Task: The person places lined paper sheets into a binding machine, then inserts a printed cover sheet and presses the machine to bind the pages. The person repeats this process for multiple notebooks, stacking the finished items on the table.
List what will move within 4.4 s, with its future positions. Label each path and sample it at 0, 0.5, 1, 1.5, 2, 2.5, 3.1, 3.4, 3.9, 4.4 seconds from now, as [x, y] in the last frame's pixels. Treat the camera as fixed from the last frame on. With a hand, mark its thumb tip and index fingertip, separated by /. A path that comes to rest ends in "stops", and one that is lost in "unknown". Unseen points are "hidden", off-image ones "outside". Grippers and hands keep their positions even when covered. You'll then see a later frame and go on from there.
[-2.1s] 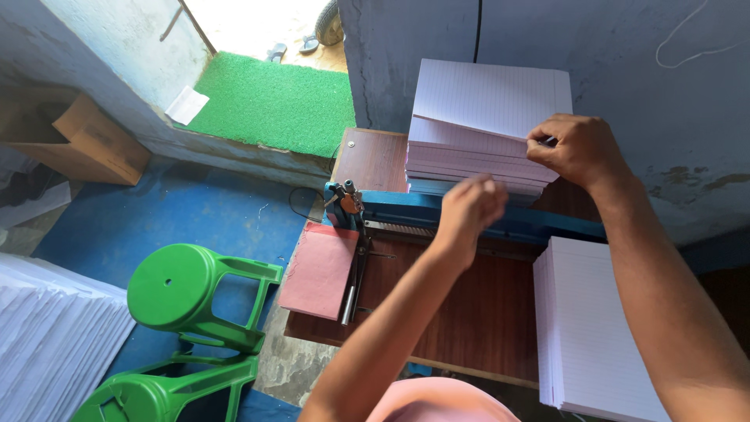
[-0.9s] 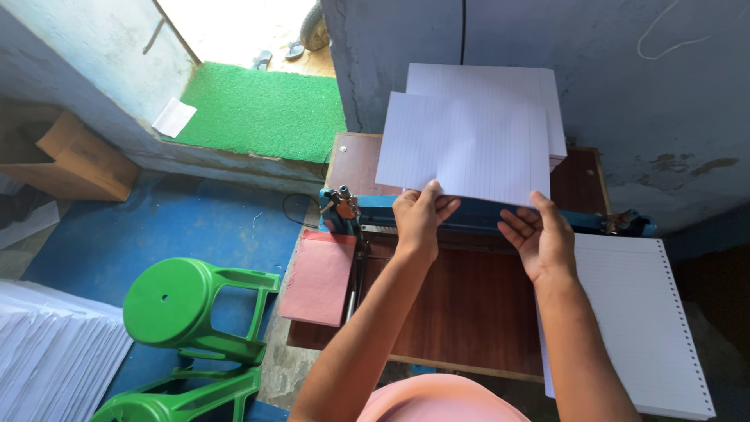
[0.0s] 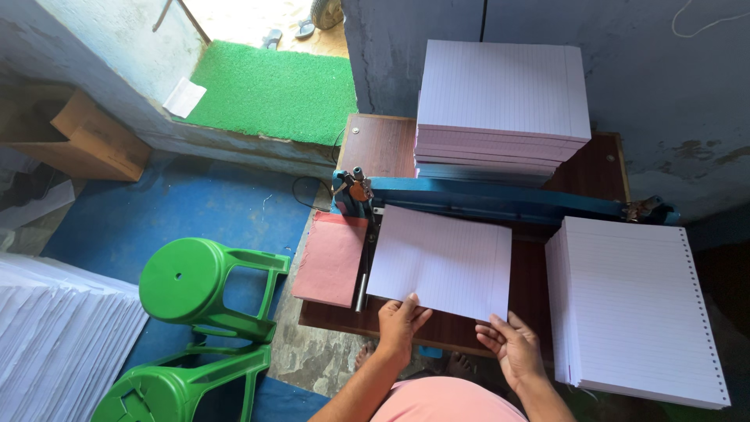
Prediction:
left hand: [413, 295]/[414, 307] [418, 294]/[419, 302] [420, 281]/[423, 288] [416, 282]/[420, 285] [415, 282]/[413, 286] [409, 287]/[412, 285] stops
right hand: [494, 317]/[492, 317] [494, 312]/[492, 309] [495, 294]/[501, 284] [487, 295]/[497, 283] [485, 291]/[493, 282] [475, 299]/[488, 277] [497, 285]/[493, 281] stops

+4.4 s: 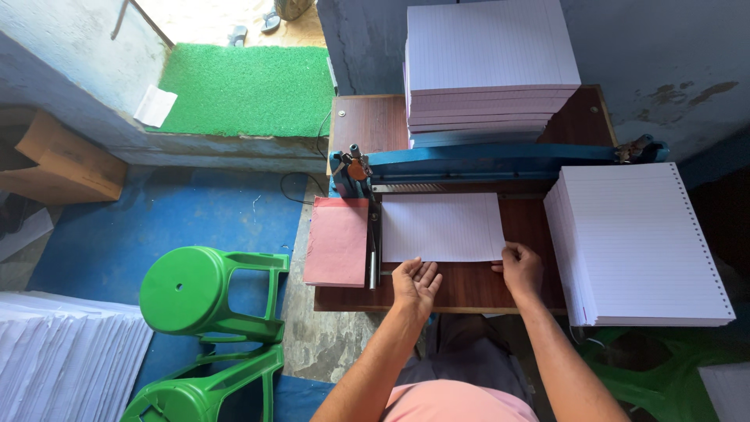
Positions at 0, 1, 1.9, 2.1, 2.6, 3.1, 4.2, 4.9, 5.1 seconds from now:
bunch of lined paper sheets: [442, 227] [442, 228] [442, 237] [443, 238] [456, 227] [494, 183] [638, 244] stops
left hand: [414, 259]/[423, 258] [414, 261]/[421, 262] [414, 279]/[421, 280] [439, 287]/[433, 277] [457, 247]/[464, 232] [443, 188]/[449, 182] [579, 216]/[573, 220] [576, 213]/[568, 214] [580, 219]/[567, 211]
right hand: [505, 246]/[501, 243] [505, 248]/[503, 245] [479, 267]/[476, 273] [478, 269]/[473, 277] [490, 247]/[479, 256] [537, 216]/[551, 193] [695, 268]/[692, 269] [693, 271]/[697, 273] [690, 272]/[702, 272]

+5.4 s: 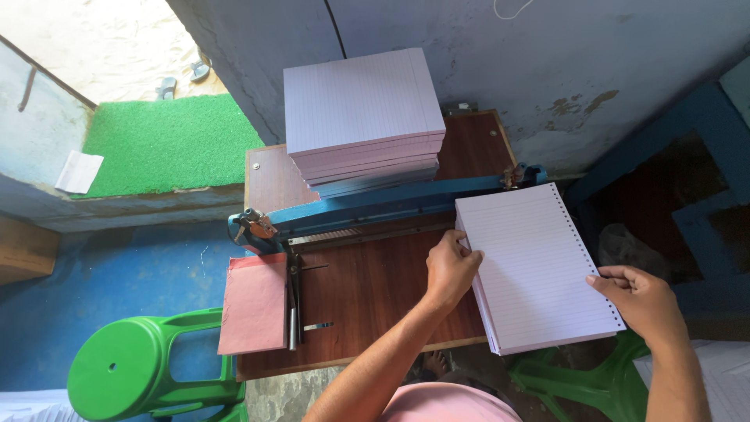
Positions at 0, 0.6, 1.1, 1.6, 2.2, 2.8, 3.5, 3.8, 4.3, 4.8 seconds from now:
bunch of lined paper sheets: [536, 265] [533, 264] [519, 267] stops
bunch of lined paper sheets: [362, 101] [362, 101] [362, 101] [362, 101] [362, 101] [358, 94] [359, 99] [360, 111] [358, 172] [363, 274]
left hand: [479, 255]/[465, 240] [508, 257]/[469, 236] [466, 238]/[437, 235] [404, 237]/[397, 228] [378, 235]/[381, 227] [380, 180]/[384, 171] [345, 127]/[358, 135] [344, 148]/[356, 156] [336, 222]/[345, 227] [347, 315]/[353, 326]
right hand: [590, 281]/[603, 280] [569, 260]/[585, 256] [540, 201]/[552, 173] [401, 141]/[400, 125] [403, 130]/[408, 127] [404, 123]/[406, 121] [412, 120]/[423, 122] [434, 148]/[428, 157] [421, 211]/[419, 206] [421, 304]/[416, 301]

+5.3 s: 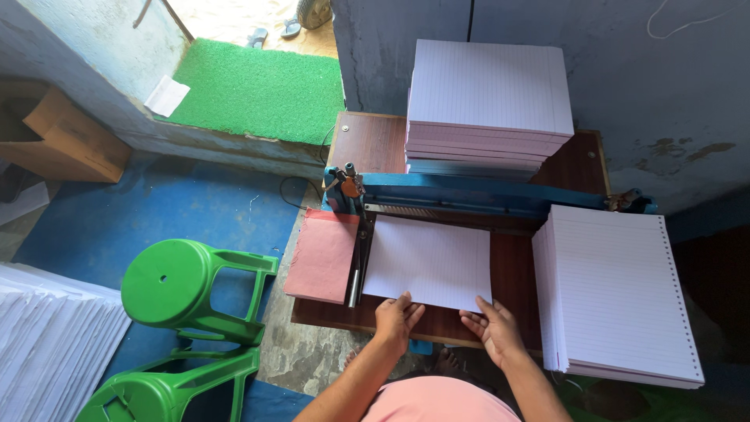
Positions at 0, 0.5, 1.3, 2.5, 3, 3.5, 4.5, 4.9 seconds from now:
left hand: [406, 293]/[409, 301] [408, 277]/[414, 283] [405, 276]/[403, 284] [406, 283]/[407, 283] [406, 282]/[407, 283] [405, 282]/[407, 284] [397, 285]/[401, 289] [405, 298]/[409, 303]
right hand: [479, 299]/[475, 299] [491, 289]/[490, 282] [489, 284]/[485, 278] [491, 281]/[487, 275] [491, 282]/[488, 276] [491, 281]/[488, 276] [483, 287]/[478, 290] [466, 293]/[464, 299]

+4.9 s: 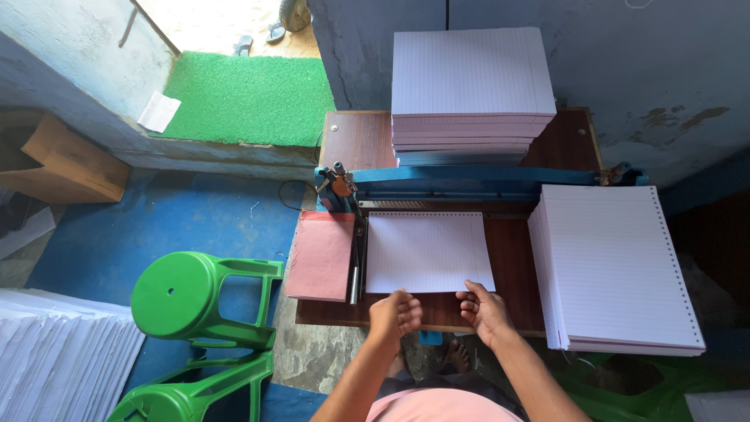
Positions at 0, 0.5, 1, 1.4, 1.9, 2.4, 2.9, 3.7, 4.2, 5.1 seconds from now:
bunch of lined paper sheets: [429, 252] [431, 250] [436, 231] [479, 207] [504, 221] [615, 263] [624, 269] [620, 264] [619, 263] [609, 261]
left hand: [406, 291]/[411, 295] [433, 282]/[444, 258] [433, 242]/[444, 220] [439, 205]/[444, 190] [459, 204]/[462, 195] [558, 240]/[545, 226] [563, 243]/[556, 239] [574, 254]/[550, 233] [593, 255]/[550, 230] [499, 185]/[473, 179]
right hand: [466, 280]/[466, 287] [470, 272]/[467, 280] [490, 255]/[464, 252] [498, 227]/[503, 206] [560, 241]/[556, 233] [659, 268]/[669, 256] [666, 280]/[676, 271] [658, 277]/[674, 269] [667, 255]/[657, 260] [533, 130]/[539, 113]

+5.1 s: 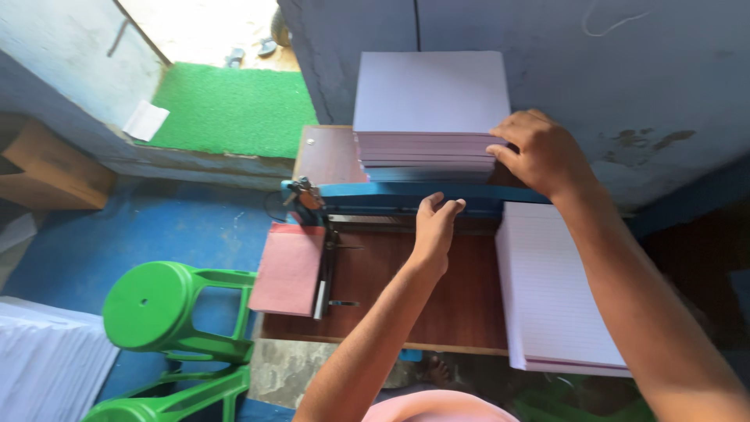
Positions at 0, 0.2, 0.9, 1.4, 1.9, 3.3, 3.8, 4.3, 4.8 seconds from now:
bunch of lined paper sheets: [431, 93] [431, 93] [431, 93] [431, 89] [432, 93] [402, 274] [399, 260] stops
left hand: [461, 203]/[440, 196] [436, 204]/[419, 197] [427, 204]/[425, 198] [421, 124]/[431, 125] [405, 117]/[414, 124] [374, 305]/[377, 313] [374, 285]/[381, 290] [373, 283]/[378, 287] [372, 282]/[376, 283]
right hand: [491, 150]/[496, 134] [465, 139]/[467, 126] [467, 131]/[470, 128] [468, 124]/[472, 123] [472, 125]/[476, 128] [449, 309]/[446, 309] [445, 284]/[444, 285] [444, 282]/[444, 280] [451, 286]/[453, 276]

